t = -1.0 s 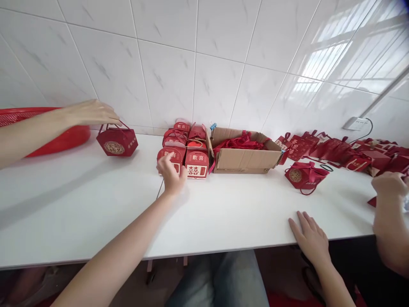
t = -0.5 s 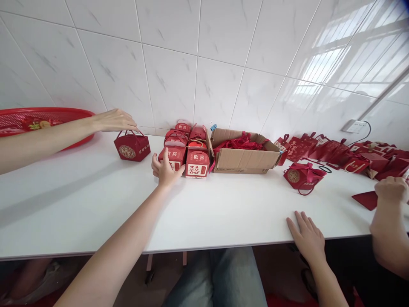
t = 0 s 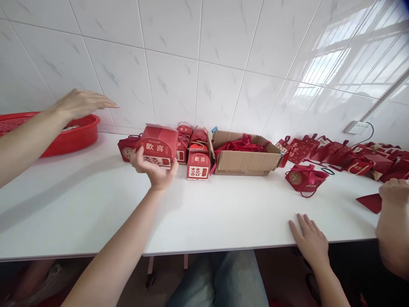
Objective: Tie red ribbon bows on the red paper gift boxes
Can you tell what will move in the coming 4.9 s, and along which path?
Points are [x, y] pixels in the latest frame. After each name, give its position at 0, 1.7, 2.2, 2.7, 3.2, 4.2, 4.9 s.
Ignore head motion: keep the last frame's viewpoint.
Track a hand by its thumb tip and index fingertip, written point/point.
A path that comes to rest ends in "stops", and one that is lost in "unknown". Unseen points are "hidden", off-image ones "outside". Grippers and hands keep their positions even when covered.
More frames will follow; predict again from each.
red paper gift box with gold characters: [158, 148] [224, 181] [222, 180] [222, 179] [229, 173] stops
red satin ribbon: hidden hidden [277, 126] [269, 136] [258, 151] [261, 178] [258, 181]
left hand: [176, 161]/[142, 149] [217, 198]/[213, 172] [216, 196]/[210, 170] [216, 193]/[211, 170] [256, 155]/[251, 156] [229, 157]/[224, 165] [231, 158]/[231, 162]
right hand: [292, 223]/[298, 216] [249, 149]/[243, 145] [297, 127]/[301, 112] unknown

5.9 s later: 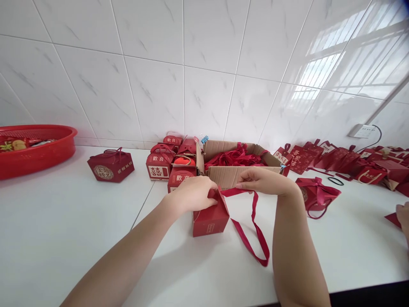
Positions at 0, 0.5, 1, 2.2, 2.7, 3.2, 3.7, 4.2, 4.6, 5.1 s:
red satin ribbon: [255, 223] [250, 223] [248, 224] [245, 222] [236, 221] [237, 225] stops
left hand: [214, 200]/[215, 202] [215, 192]/[216, 200] [213, 194]/[205, 200] [212, 186]/[207, 193] [211, 188]/[194, 195] [195, 208]/[184, 211] [193, 208]/[183, 209] [199, 207]/[188, 203] [193, 198]/[187, 195] [192, 189]/[188, 190]
right hand: [236, 185]/[249, 192] [227, 182]/[239, 190] [227, 186]/[234, 197] [221, 186]/[219, 189] [209, 181]/[211, 187] [197, 198]/[203, 205] [198, 197]/[205, 205] [199, 197]/[212, 201] [197, 197]/[210, 200] [201, 192]/[206, 196]

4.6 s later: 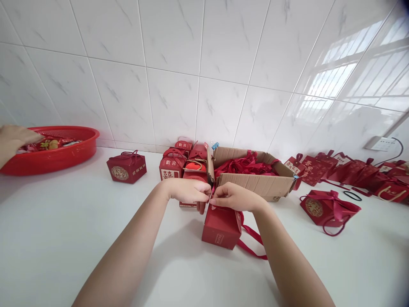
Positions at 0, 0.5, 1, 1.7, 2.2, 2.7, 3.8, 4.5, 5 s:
red satin ribbon: [252, 235] [255, 236] [249, 218] [243, 200] [242, 200] [227, 199] [224, 200] [236, 190] [239, 195]
left hand: [208, 203]/[202, 200] [207, 194]/[203, 195] [192, 145]/[193, 144] [180, 134]/[182, 132] [196, 142]/[193, 135] [202, 143]/[200, 135] [199, 139]/[197, 138] [219, 129]/[214, 128] [222, 134]/[224, 127]
right hand: [211, 202]/[224, 206] [216, 198]/[220, 202] [245, 221]/[228, 189] [277, 176]/[270, 174] [295, 162]/[291, 163] [268, 196]/[269, 210] [278, 184]/[279, 188] [268, 148]/[269, 152] [266, 152]/[272, 156]

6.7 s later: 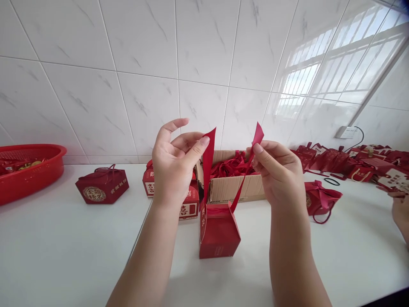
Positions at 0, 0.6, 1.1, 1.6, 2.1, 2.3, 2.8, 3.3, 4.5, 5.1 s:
red paper gift box with gold characters: [219, 232] [219, 232] [219, 232] [219, 232] [219, 232] [219, 232] [219, 232] [219, 232] [224, 240] [225, 243]
red satin ribbon: [231, 208] [232, 208] [233, 207] [242, 184] [242, 173] [239, 169] [223, 169] [226, 169] [224, 218] [224, 220]
left hand: [210, 140]/[190, 123] [207, 138]/[188, 122] [218, 142]/[199, 123] [236, 157]/[228, 141] [240, 162]/[234, 157] [234, 164]/[232, 167] [217, 155]/[226, 170] [227, 166]/[229, 159] [150, 217]/[147, 219] [149, 213]/[145, 215]
right hand: [255, 147]/[255, 147] [253, 149]/[253, 150] [250, 150]/[251, 153] [239, 156]/[232, 170] [242, 149]/[236, 158] [242, 153]/[234, 160] [232, 164]/[225, 169] [233, 161]/[225, 164] [298, 233]/[294, 239] [310, 232]/[307, 242]

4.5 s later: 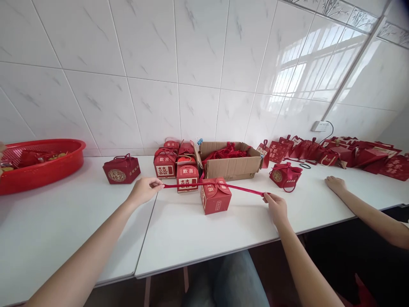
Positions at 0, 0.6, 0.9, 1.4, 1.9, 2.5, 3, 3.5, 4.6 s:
red paper gift box with gold characters: [215, 196] [216, 196] [214, 198] [213, 198] [209, 200] [208, 200] stops
red satin ribbon: [215, 184] [216, 184] [214, 186] [212, 184] [208, 186] stops
left hand: [165, 184]/[162, 187] [164, 181]/[161, 183] [159, 175]/[157, 177] [151, 168]/[150, 168] [152, 182]/[151, 183] [160, 198]/[158, 199] [179, 189]/[178, 185] [205, 189]/[204, 184] [205, 190]/[204, 185]
right hand: [264, 191]/[263, 197] [271, 189]/[270, 197] [276, 190]/[274, 199] [278, 190]/[277, 198] [268, 191]/[267, 198] [262, 200]/[258, 205] [250, 194]/[251, 186] [211, 195]/[206, 183] [210, 198]/[203, 185]

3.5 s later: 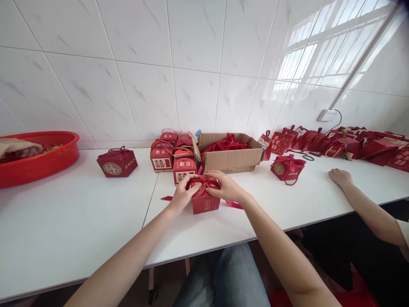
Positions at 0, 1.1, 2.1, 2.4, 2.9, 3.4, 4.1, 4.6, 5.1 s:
red satin ribbon: [205, 182] [205, 184] [207, 184] [207, 185] [210, 187] [215, 184] [213, 182] [209, 182] [209, 179]
left hand: [201, 184]/[201, 178] [202, 184]/[202, 180] [195, 183]/[185, 193] [193, 184]/[184, 195] [194, 190]/[184, 199] [200, 186]/[197, 181] [207, 178]/[205, 175] [203, 179]/[190, 187] [206, 167]/[201, 173]
right hand: [208, 190]/[203, 177] [207, 194]/[200, 180] [220, 178]/[229, 188] [221, 179]/[229, 189] [225, 180]/[234, 191] [223, 184]/[218, 184] [210, 181]/[211, 185] [210, 184]/[206, 186] [208, 183]/[209, 192]

